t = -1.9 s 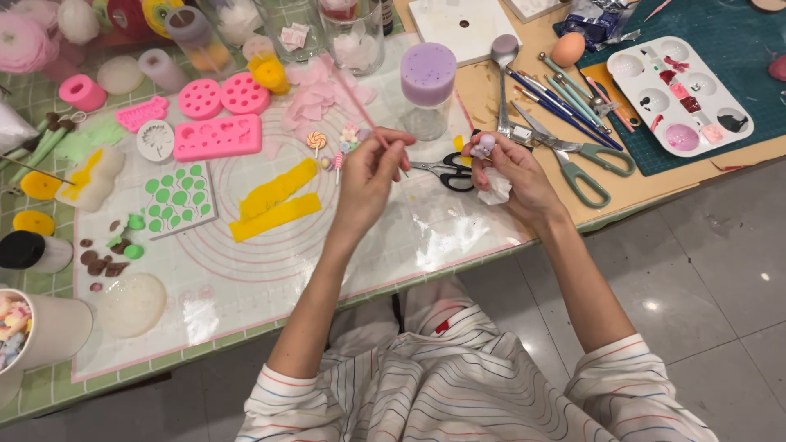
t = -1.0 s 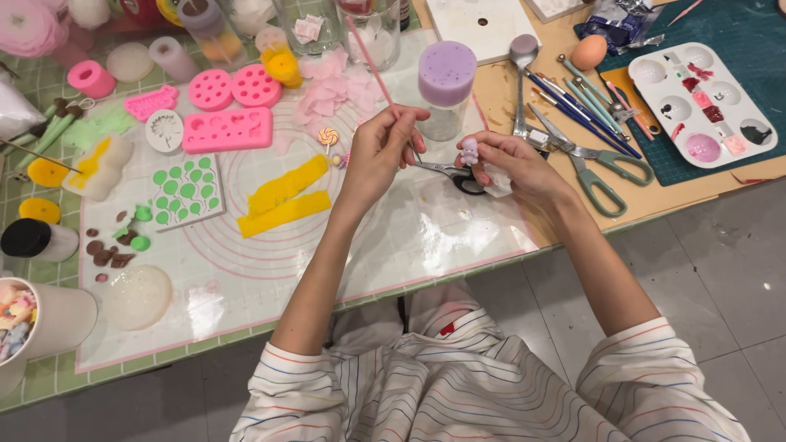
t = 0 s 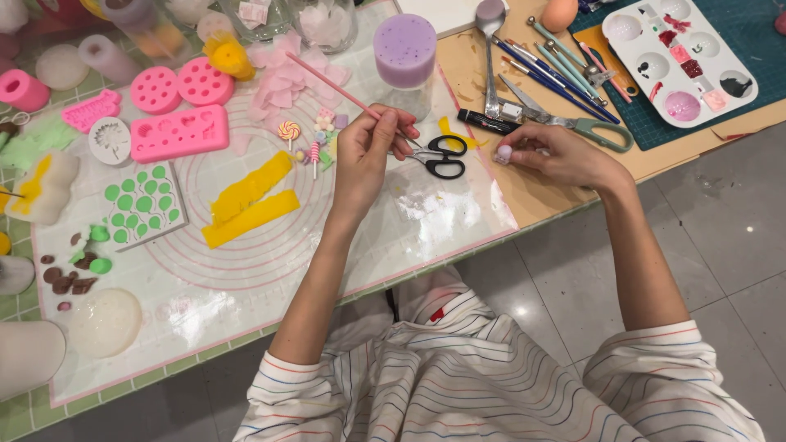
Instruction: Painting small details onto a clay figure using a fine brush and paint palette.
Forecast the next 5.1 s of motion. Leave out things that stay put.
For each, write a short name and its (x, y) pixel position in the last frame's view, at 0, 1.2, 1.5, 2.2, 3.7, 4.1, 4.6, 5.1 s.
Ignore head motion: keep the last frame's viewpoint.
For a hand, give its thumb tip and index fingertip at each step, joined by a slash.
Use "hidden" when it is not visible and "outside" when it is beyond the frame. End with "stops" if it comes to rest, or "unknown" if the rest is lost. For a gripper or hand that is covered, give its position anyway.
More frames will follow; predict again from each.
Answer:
pink fine paintbrush: (355, 101) (353, 89) (379, 98) (407, 108) (439, 170) stops
small lilac clay figure: (504, 155) (505, 158) (508, 149) (474, 182) (464, 191) stops
left hand: (390, 111)/(409, 122) (392, 97)/(417, 110) (415, 111)/(433, 123) (409, 125)/(439, 148) (446, 179)/(431, 168) stops
right hand: (506, 157)/(502, 153) (509, 161)/(505, 149) (516, 149)/(502, 149) (488, 171)/(461, 176) (477, 165)/(456, 202) (473, 158)/(462, 196) stops

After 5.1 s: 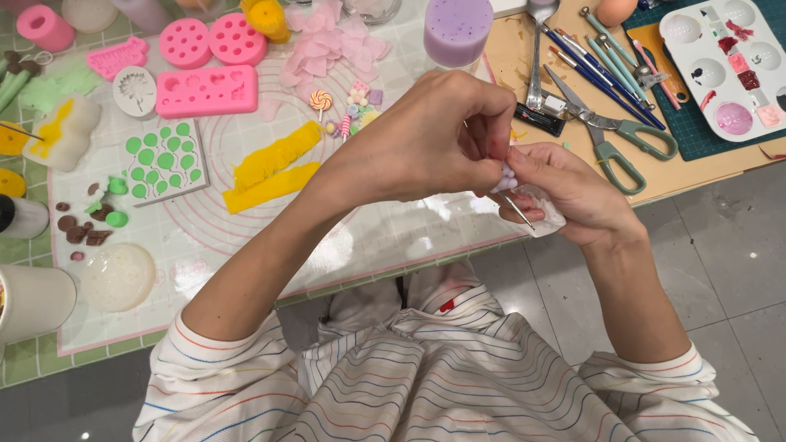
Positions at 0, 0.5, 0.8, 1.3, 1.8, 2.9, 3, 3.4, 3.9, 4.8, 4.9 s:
pink fine paintbrush: (479, 160) (502, 127) (523, 110) (525, 116) (522, 117) (604, 133) (612, 135) outside outside outside outside
small lilac clay figure: (505, 178) (529, 170) (534, 176) (528, 181) (534, 178) (658, 132) (661, 135) (634, 149) (648, 156) (645, 160) (642, 162)
crumpled white tissue: (544, 215) (553, 211) (551, 209) (539, 217) (541, 217) (608, 192) (597, 195) (582, 196) (594, 197) (592, 203) (590, 205)
left hand: (493, 168)/(482, 155) (426, 99)/(433, 86) (442, 130)/(450, 121) (432, 120)/(437, 139) (447, 109)/(458, 140) (606, 189)/(618, 185) (612, 166)/(624, 164) outside outside outside outside
right hand: (514, 148)/(504, 185) (546, 158)/(510, 171) (555, 171)/(524, 170) (553, 177)/(522, 175) (561, 173)/(523, 172) (689, 144)/(650, 135) (689, 144)/(653, 139) (665, 160)/(631, 145) (667, 162)/(643, 145) (662, 167)/(639, 149) (661, 169)/(637, 151)

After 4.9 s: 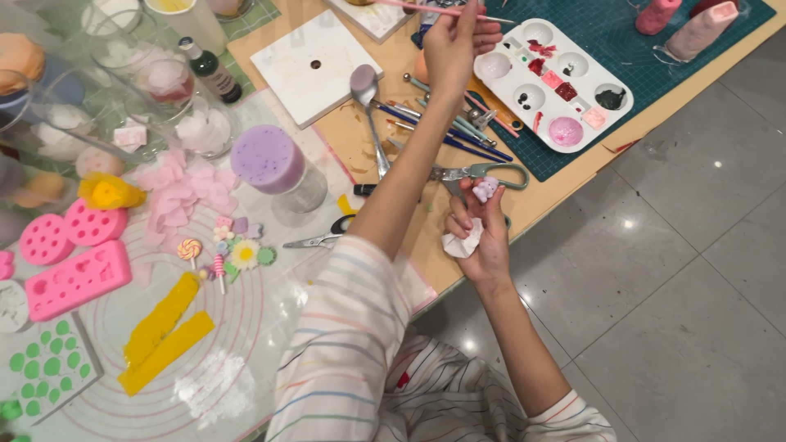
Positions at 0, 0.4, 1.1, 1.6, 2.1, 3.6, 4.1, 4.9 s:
pink fine paintbrush: (442, 11) (281, 114) (112, 326) (130, 315) (139, 319) (151, 325) stops
small lilac clay figure: (486, 189) (428, 185) (275, 235) stops
crumpled white tissue: (462, 241) (418, 250) (298, 278) stops
left hand: (472, 4)/(486, 13) (331, 118)/(343, 109) (180, 284)/(203, 267) (200, 271)/(216, 260) (207, 269)/(222, 260) stops
right hand: (505, 188)/(476, 182) (453, 178)/(420, 181) (289, 220)/(272, 235) (284, 226)/(279, 240) stops

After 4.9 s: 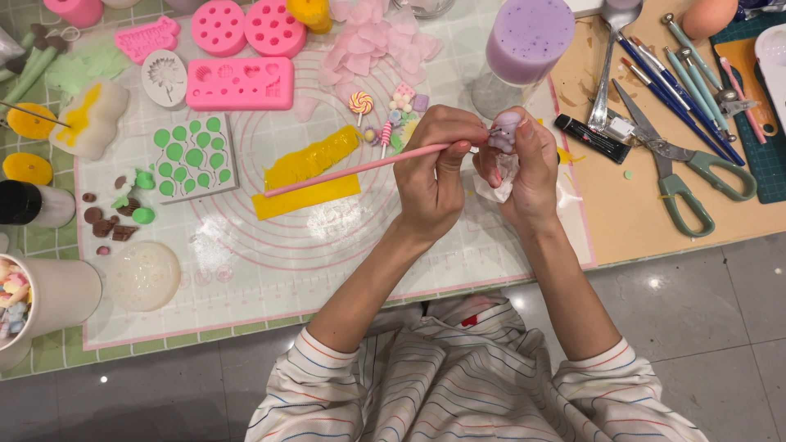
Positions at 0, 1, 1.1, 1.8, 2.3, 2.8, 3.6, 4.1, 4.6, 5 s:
pink fine paintbrush: (379, 162) (381, 177) (384, 177) (390, 177) (387, 175) (389, 174) (369, 165) (339, 144) (423, 97) (528, 49)
small lilac clay figure: (504, 131) (503, 130) (504, 130) (503, 130) (501, 129) (502, 129) (504, 127) (536, 126) (629, 134) (643, 133)
crumpled white tissue: (501, 182) (496, 184) (496, 184) (495, 184) (495, 185) (494, 184) (493, 185) (525, 188) (600, 197) (598, 194)
left hand: (469, 135)/(479, 133) (472, 146)/(483, 136) (476, 146)/(486, 136) (482, 143)/(489, 136) (477, 142)/(486, 134) (477, 142)/(487, 134) (461, 137)/(475, 132) (419, 126)/(436, 121) (508, 100)/(517, 89) (615, 72)/(616, 69)
right hand: (532, 121)/(499, 135) (532, 118)/(490, 135) (531, 119)/(491, 136) (529, 120)/(493, 134) (529, 119)/(493, 133) (528, 119)/(492, 134) (534, 115)/(495, 126) (565, 112)/(526, 123) (656, 130)/(621, 130) (667, 130)/(635, 125)

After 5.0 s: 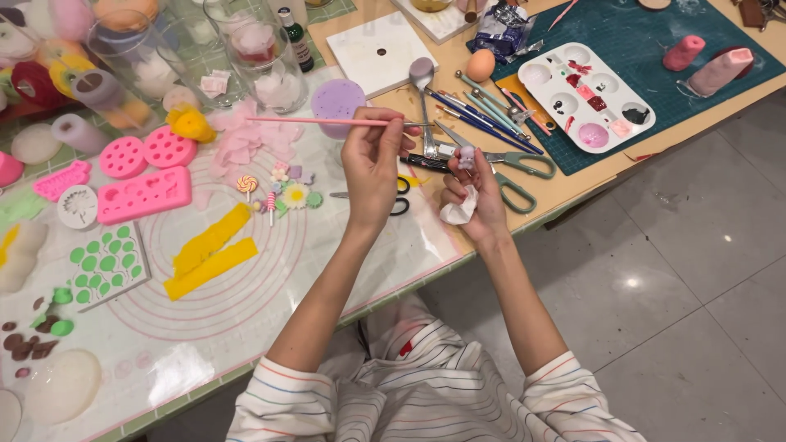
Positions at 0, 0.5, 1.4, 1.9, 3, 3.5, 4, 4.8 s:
pink fine paintbrush: (340, 122) (407, 195) (372, 185) (350, 203) (521, 24) (566, 35) (605, 50) (607, 54)
small lilac clay figure: (467, 158) (482, 157) (455, 155) (468, 150) (530, 167) (536, 170) stops
crumpled white tissue: (459, 209) (464, 203) (443, 217) (447, 212) (494, 219) (499, 219) stops
left hand: (397, 121)/(399, 120) (447, 193)/(446, 192) (421, 188)/(419, 208) (398, 193)/(403, 198) (541, 30)/(535, 38) (593, 57)/(586, 61) (619, 76)/(613, 72) (619, 84)/(612, 81)
right hand: (481, 152)/(459, 155) (497, 153)/(476, 150) (476, 150)/(449, 151) (485, 145)/(461, 144) (548, 169)/(525, 159) (555, 172)/(530, 165) (564, 172)/(536, 167) (562, 173)/(535, 168)

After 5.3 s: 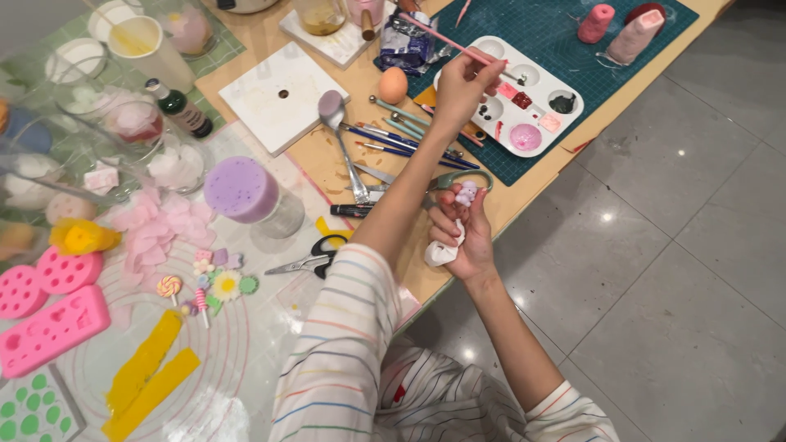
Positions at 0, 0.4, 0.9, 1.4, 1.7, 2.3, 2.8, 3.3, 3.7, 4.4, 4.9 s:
pink fine paintbrush: (461, 48) (292, 156) (120, 350) (167, 376) (183, 371) (179, 368) (168, 367) stops
small lilac clay figure: (465, 194) (419, 200) (280, 242) (278, 254) (280, 254) (281, 254) (277, 258) stops
crumpled white tissue: (442, 249) (411, 262) (301, 307) (300, 314) (303, 313) (303, 310) (301, 313) stops
left hand: (501, 66)/(498, 70) (340, 152)/(349, 141) (193, 306)/(195, 304) (224, 308)/(217, 312) (229, 305)/(224, 308) (231, 304)/(225, 305) (225, 305)/(219, 307) stops
right hand: (485, 189)/(457, 192) (442, 194)/(411, 195) (303, 227)/(270, 242) (297, 243)/(269, 256) (299, 241)/(273, 256) (299, 241)/(271, 256) (293, 245)/(269, 259) (290, 249)/(267, 263) stops

